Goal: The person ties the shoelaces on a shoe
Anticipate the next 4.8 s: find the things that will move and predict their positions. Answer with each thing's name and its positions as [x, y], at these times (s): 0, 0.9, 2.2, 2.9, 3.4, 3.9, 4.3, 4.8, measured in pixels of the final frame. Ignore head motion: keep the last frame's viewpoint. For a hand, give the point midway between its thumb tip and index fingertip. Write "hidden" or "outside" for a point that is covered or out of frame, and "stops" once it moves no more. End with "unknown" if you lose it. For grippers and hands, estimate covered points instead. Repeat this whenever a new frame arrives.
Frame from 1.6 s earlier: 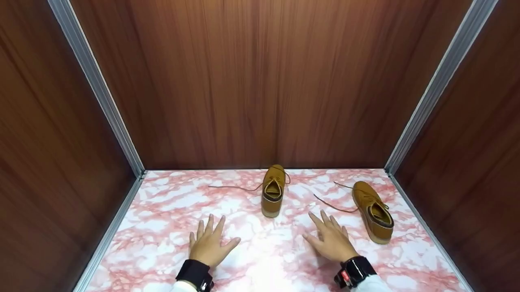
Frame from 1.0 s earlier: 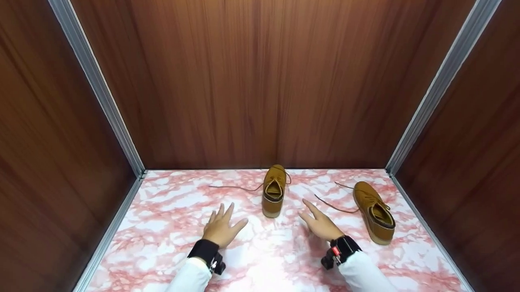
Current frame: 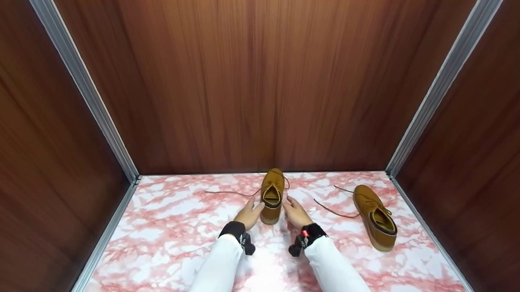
tan suede shoe: [272, 195] [272, 195] [260, 228] [262, 247] stops
brown shoelace: [267, 186] [267, 185] [258, 217] [260, 234] stops
left hand: [262, 196] [269, 195] [260, 233] [261, 258] [254, 246] [252, 234] stops
right hand: [289, 196] [283, 196] [274, 229] [277, 250] [279, 245] [278, 231] stops

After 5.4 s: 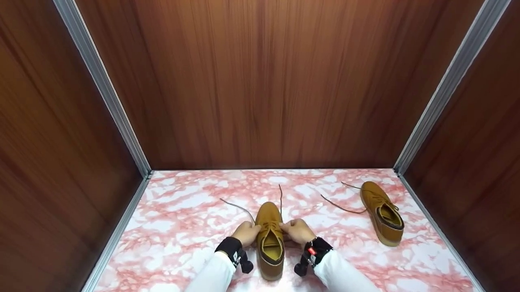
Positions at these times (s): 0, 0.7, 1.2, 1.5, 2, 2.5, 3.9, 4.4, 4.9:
brown shoelace: [270, 225] [270, 226] [269, 226] [270, 225] [275, 224] [279, 224] [281, 221] stops
left hand: [262, 228] [260, 224] [260, 216] [261, 210] [282, 205] [272, 214] [282, 219] stops
right hand: [285, 226] [292, 222] [297, 211] [301, 208] [303, 207] [305, 205] [298, 189] [281, 183] [300, 194]

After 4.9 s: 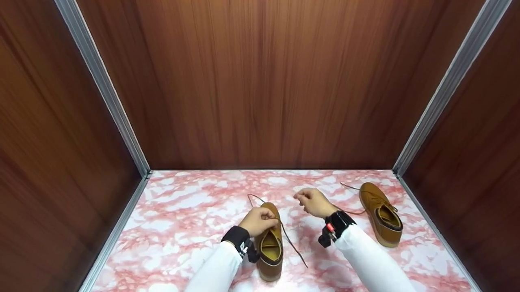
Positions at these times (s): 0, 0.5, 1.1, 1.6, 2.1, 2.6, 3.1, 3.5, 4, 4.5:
left hand: [281, 220] [281, 218] [280, 217] [273, 218] [274, 213] stops
right hand: [299, 195] [294, 218] [290, 232] [293, 231] [297, 229] [302, 223] [308, 224] [310, 225] [303, 215] [298, 207]

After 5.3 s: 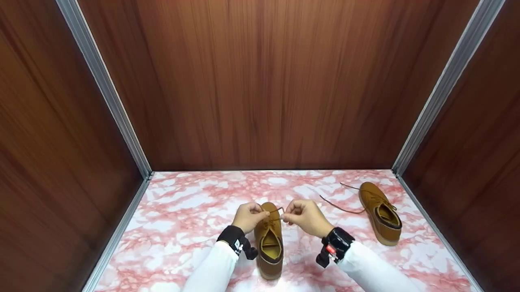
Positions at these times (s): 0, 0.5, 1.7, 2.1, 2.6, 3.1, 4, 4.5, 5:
brown shoelace: [273, 213] [270, 221] [268, 224] [269, 224] [270, 224] stops
left hand: [271, 211] [269, 214] [266, 223] stops
right hand: [287, 215] [281, 228] [295, 222] [296, 217] [289, 214] [282, 214] [275, 215] [288, 201] [303, 187]

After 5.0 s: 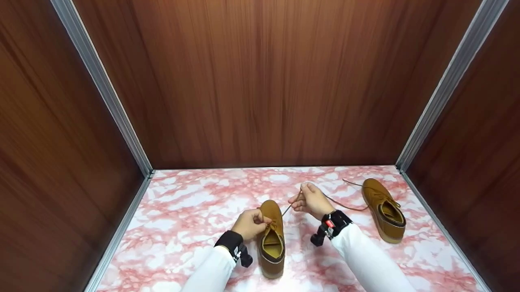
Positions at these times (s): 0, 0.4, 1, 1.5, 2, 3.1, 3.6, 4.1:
left hand: [268, 222] [268, 222] [270, 218] [264, 210] [259, 197] [257, 199] stops
right hand: [304, 185] [304, 177] [303, 184] [298, 189] [291, 193] [297, 192] [301, 190] [311, 195]

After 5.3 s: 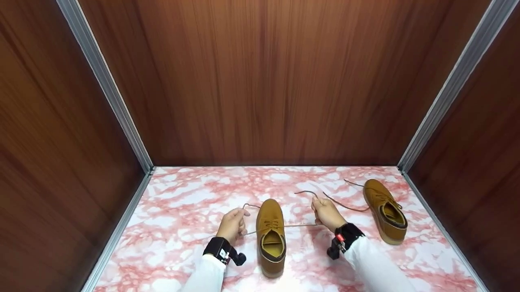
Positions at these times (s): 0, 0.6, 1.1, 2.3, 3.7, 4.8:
left hand: [252, 210] [254, 211] [253, 209] [253, 221] stops
right hand: [317, 201] [313, 203] [307, 208] [311, 202] [289, 185] [273, 221]

